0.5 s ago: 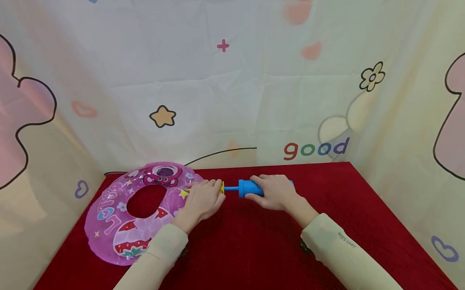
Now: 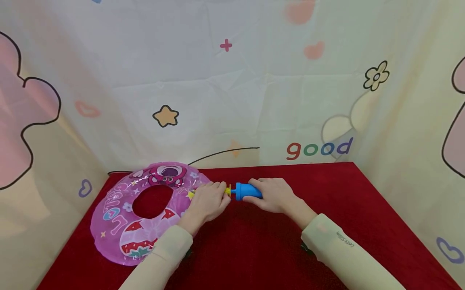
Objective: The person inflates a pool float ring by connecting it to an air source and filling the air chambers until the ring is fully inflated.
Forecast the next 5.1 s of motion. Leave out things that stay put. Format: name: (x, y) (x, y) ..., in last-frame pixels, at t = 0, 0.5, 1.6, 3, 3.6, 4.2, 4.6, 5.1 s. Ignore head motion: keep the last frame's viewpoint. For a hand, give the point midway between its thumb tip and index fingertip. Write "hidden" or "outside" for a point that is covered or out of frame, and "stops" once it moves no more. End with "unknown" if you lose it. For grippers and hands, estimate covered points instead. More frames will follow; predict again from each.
pink inflatable pool ring: (148, 209) (139, 209) (149, 210) (143, 208) (142, 209) (134, 206) (134, 205) (141, 208)
blue and yellow hand pump: (243, 192) (263, 188) (240, 190) (248, 191) (233, 195) (258, 193) (251, 197) (240, 198)
left hand: (228, 192) (214, 189) (231, 190) (221, 192) (222, 195) (210, 193) (216, 194) (227, 195)
right hand: (249, 189) (270, 187) (245, 189) (253, 189) (239, 192) (265, 191) (256, 194) (244, 195)

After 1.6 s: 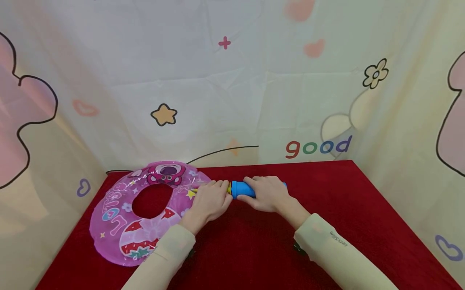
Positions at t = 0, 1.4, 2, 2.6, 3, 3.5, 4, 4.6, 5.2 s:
pink inflatable pool ring: (147, 209) (141, 208) (140, 209) (132, 206) (132, 205) (139, 208) (138, 206) (133, 205) (133, 205)
blue and yellow hand pump: (239, 189) (247, 190) (233, 194) (257, 192) (250, 196) (239, 197) (244, 198) (256, 195) (235, 193)
left hand: (230, 189) (221, 191) (221, 194) (209, 192) (215, 193) (226, 194) (218, 196) (212, 193) (219, 190)
right hand: (244, 188) (252, 188) (238, 192) (265, 190) (255, 193) (243, 194) (251, 195) (263, 192) (239, 190)

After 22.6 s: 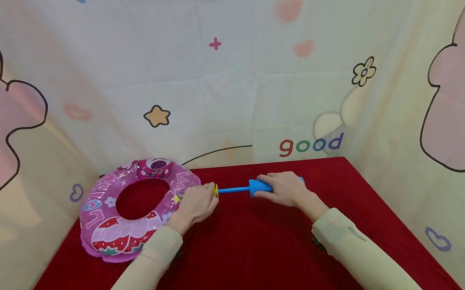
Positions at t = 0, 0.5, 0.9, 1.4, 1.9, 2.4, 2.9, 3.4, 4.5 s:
pink inflatable pool ring: (139, 206) (134, 207) (134, 207) (138, 207) (135, 208) (143, 208) (139, 207) (134, 209) (130, 212)
blue and yellow hand pump: (254, 188) (235, 194) (234, 198) (269, 197) (253, 199) (238, 197) (255, 200) (264, 200) (241, 204)
left hand: (218, 192) (219, 194) (218, 197) (217, 197) (219, 198) (229, 198) (219, 199) (219, 198) (215, 203)
right hand: (258, 185) (237, 190) (238, 194) (273, 194) (255, 195) (241, 195) (258, 197) (268, 197) (245, 200)

